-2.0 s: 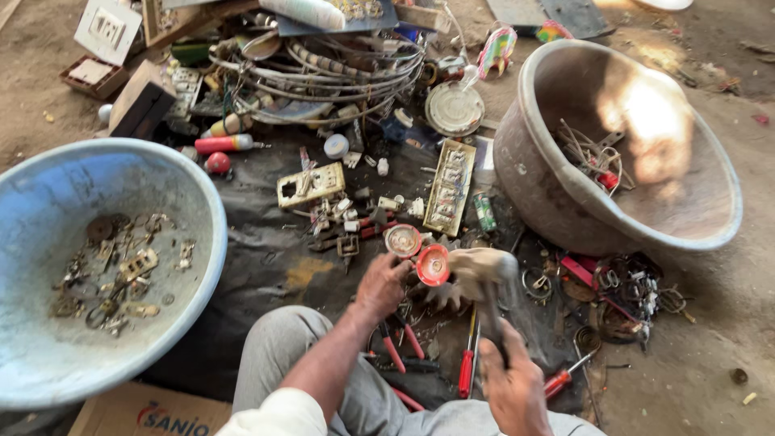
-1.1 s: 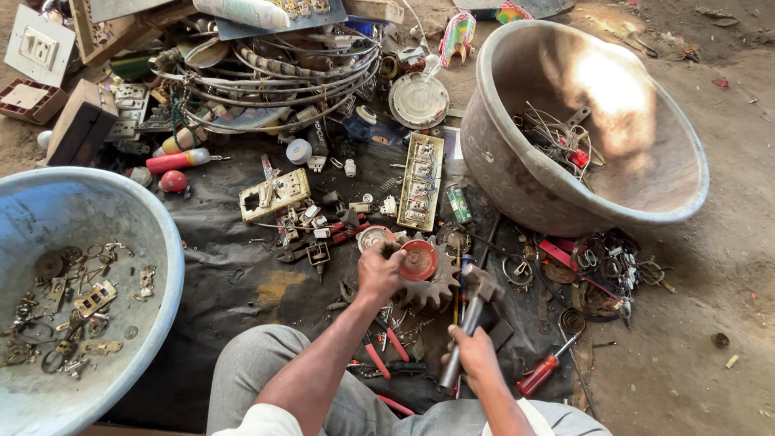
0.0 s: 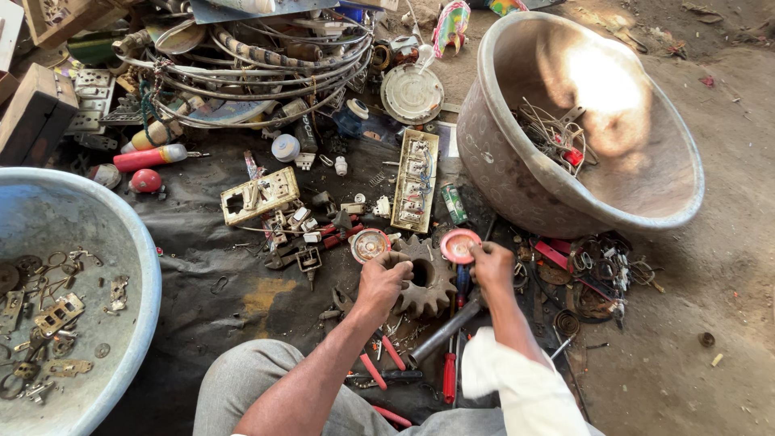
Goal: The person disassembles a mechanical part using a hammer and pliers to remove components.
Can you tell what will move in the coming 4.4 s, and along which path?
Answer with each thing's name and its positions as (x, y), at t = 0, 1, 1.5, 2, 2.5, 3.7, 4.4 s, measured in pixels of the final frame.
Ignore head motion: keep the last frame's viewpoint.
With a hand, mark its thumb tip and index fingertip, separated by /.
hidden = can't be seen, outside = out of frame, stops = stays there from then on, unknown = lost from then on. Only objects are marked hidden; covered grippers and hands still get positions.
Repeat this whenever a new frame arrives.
metal-handled hammer: (460, 321) (460, 321) (460, 321) (460, 321) (460, 321) (459, 325) (478, 310)
shallow red metal cap: (460, 246) (366, 248) (347, 244) (353, 251) (377, 265) hidden (446, 283)
steel chisel punch: (392, 259) (351, 325) (328, 362) (328, 362) (328, 362) hidden hidden
red-handled pliers: (377, 349) (377, 349) (359, 335) (407, 335) (418, 366) (372, 331) (372, 331)
left hand: (408, 264)/(410, 261) (337, 213)/(372, 214) (313, 210)/(359, 211) (343, 224)/(369, 218) (369, 248)/(401, 241) (411, 266)/(401, 263) (385, 225)/(376, 238)
right hand: (471, 247)/(472, 250) (408, 319)/(410, 302) (365, 352)/(374, 342) (404, 379)/(396, 349) (430, 380)/(399, 353) (447, 315)/(466, 304) (466, 312)/(477, 308)

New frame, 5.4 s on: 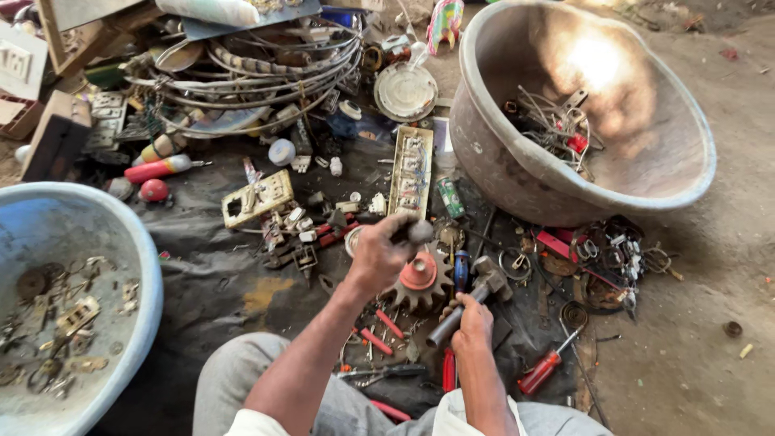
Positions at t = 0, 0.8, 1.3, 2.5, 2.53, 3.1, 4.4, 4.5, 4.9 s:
metal-handled hammer: (472, 299) (473, 301) (514, 275) (481, 321) (479, 320) (475, 305) stops
shallow red metal cap: (418, 270) (418, 270) (418, 270) (418, 270) (418, 270) (418, 294) (541, 91) stops
red bell-shaped housing with metal insert: (356, 241) (356, 241) (356, 241) (356, 241) (356, 241) (356, 241) hidden hidden (395, 240)
steel chisel punch: (417, 235) (425, 240) (436, 245) (424, 258) (419, 254) hidden (278, 304) stops
left hand: (417, 239)/(417, 217) (428, 251)/(428, 224) (441, 261)/(444, 245) (432, 266)/(428, 258) (430, 259)/(426, 253) (392, 253)/(392, 259) (362, 248)/(376, 215) (368, 247)/(387, 220) (389, 249)/(406, 234)
right hand: (459, 294)/(461, 296) (459, 296)/(463, 299) (491, 300)/(507, 273) (466, 323)/(469, 321) (465, 322)/(475, 317) (437, 285)/(428, 289) (412, 304)/(416, 288) (407, 309)/(410, 293) (418, 284)/(429, 253)

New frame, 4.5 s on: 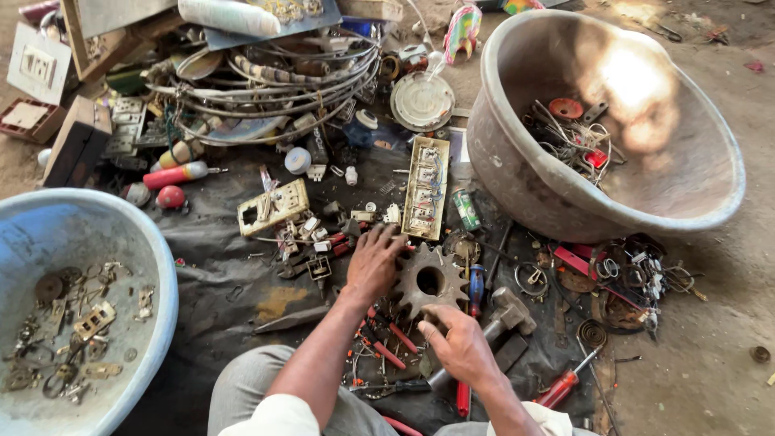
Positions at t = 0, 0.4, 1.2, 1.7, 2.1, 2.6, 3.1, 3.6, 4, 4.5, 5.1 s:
red bell-shaped housing with metal insert: hidden (410, 253) (428, 295) (435, 294) (430, 298) (431, 297) (436, 299) (430, 290) (420, 284) (432, 283) (420, 283)
left hand: (381, 257)/(400, 230) (404, 261)/(422, 246) (411, 266)/(431, 276) (430, 275)/(434, 274) (428, 274)/(427, 277) (437, 278)/(432, 281) (437, 281)/(433, 283) (431, 276)/(431, 270) (401, 259)/(428, 266) (415, 259)/(429, 260) (410, 265)/(417, 269)
right hand: (422, 322)/(425, 306) (433, 297)/(444, 266) (423, 307)/(444, 281) (437, 305)/(444, 280) (431, 308)/(435, 287) (437, 302)/(439, 289) (445, 297)/(443, 294) (434, 299)/(439, 298) (451, 290)/(457, 275) (440, 302)/(451, 295) (437, 300)/(435, 278)

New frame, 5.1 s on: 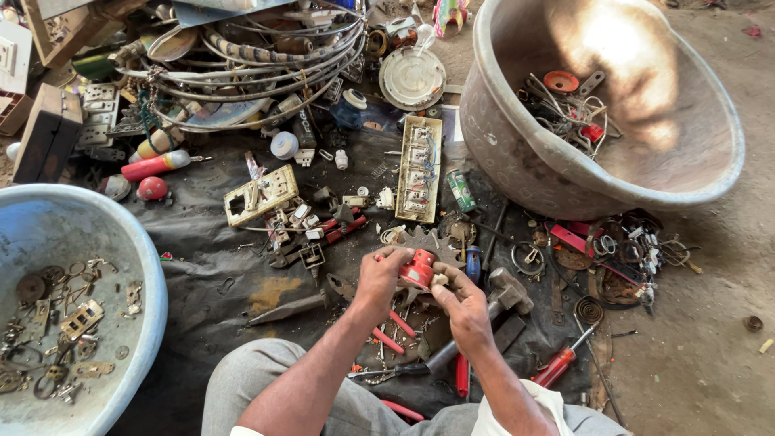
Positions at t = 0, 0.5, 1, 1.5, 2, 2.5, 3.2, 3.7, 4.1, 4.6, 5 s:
metal-handled hammer: (490, 312) (490, 312) (481, 324) (491, 321) (414, 306) (410, 311) (449, 306) (448, 307) (455, 300) (461, 295) (447, 298)
red bell-shaped housing with metal insert: (418, 270) (378, 261) (386, 259) (389, 256) (391, 259) (390, 258) (402, 271) (408, 268) (415, 265) (426, 264) (421, 268)
left hand: (407, 253)/(414, 256) (366, 248)/(376, 248) (370, 244)/(383, 243) (373, 242)/(384, 245) (368, 242)/(375, 255) (367, 246)/(373, 259) (385, 238)/(389, 257) (395, 244)/(397, 254) (392, 242)/(402, 263) (407, 253)/(399, 245) (425, 298)/(410, 244)
right hand: (435, 287)/(433, 265) (450, 289)/(452, 275) (456, 323)/(482, 299) (493, 307)/(491, 310) (425, 325)/(446, 286) (422, 326)/(442, 288) (444, 326)/(463, 294) (441, 331)/(462, 295) (446, 325)/(467, 291) (450, 320)/(472, 288) (447, 322)/(463, 292)

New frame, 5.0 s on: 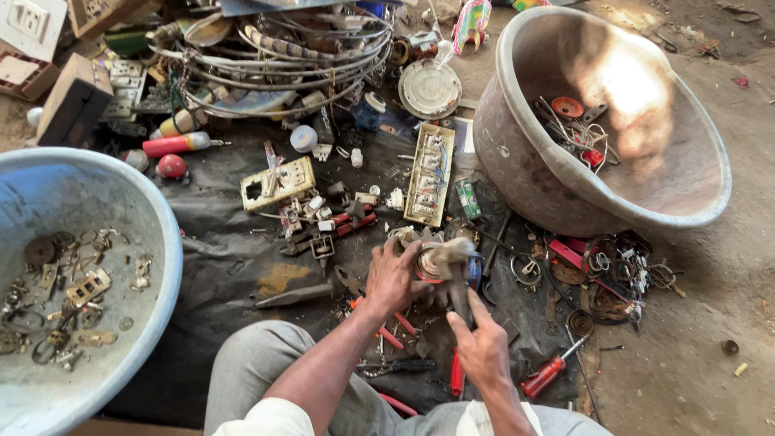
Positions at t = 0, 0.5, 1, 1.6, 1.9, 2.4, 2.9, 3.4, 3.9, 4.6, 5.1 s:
metal-handled hammer: (458, 291) (462, 288) (466, 283) (460, 291) (604, 354) (514, 291) (461, 309) (488, 332) (465, 345) stops
red bell-shaped housing with metal insert: (429, 264) (432, 269) (430, 261) (430, 266) (433, 266) (435, 266) (436, 260) (437, 262) (461, 284) (444, 291) (410, 267)
left hand: (430, 292)/(420, 241) (430, 291)/(420, 242) (433, 294)/(421, 243) (434, 292)/(425, 243) (434, 297)/(421, 244) (422, 298)/(420, 244) (419, 301)/(419, 246) (446, 283)/(432, 231) (453, 314)/(453, 265) (438, 289)/(436, 269) (394, 240)/(409, 261)
right hand: (453, 315)/(468, 289) (460, 308)/(477, 284) (459, 307)/(467, 289) (453, 321)/(464, 296) (515, 353)/(539, 315) (505, 322)/(512, 303) (455, 327)/(460, 307) (476, 336)/(477, 335) (463, 303)/(478, 279) (454, 304)/(459, 292) (444, 307)/(454, 285)

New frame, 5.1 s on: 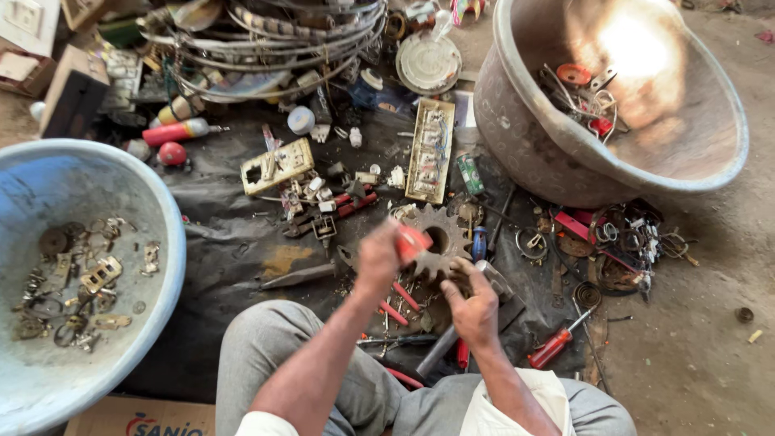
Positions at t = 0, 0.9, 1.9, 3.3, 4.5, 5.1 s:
red bell-shaped housing with metal insert: (409, 243) (375, 213) (376, 212) (394, 223) (374, 220) (409, 237)
red-handled pliers: (389, 298) (362, 302) (351, 285) stops
screwdriver with chunky red handle: (558, 342) (558, 342) (558, 342) (425, 284) (395, 280) (455, 266)
left hand: (393, 217)/(408, 239) (343, 188)/(377, 188) (348, 186)/(380, 191) (380, 192)/(408, 203) (349, 204)/(364, 202) (389, 210)/(415, 215)
right hand: (444, 282)/(454, 261) (392, 328)/(400, 317) (402, 333)/(414, 315) (417, 297)/(425, 268) (391, 296)/(398, 275) (431, 262)/(444, 260)

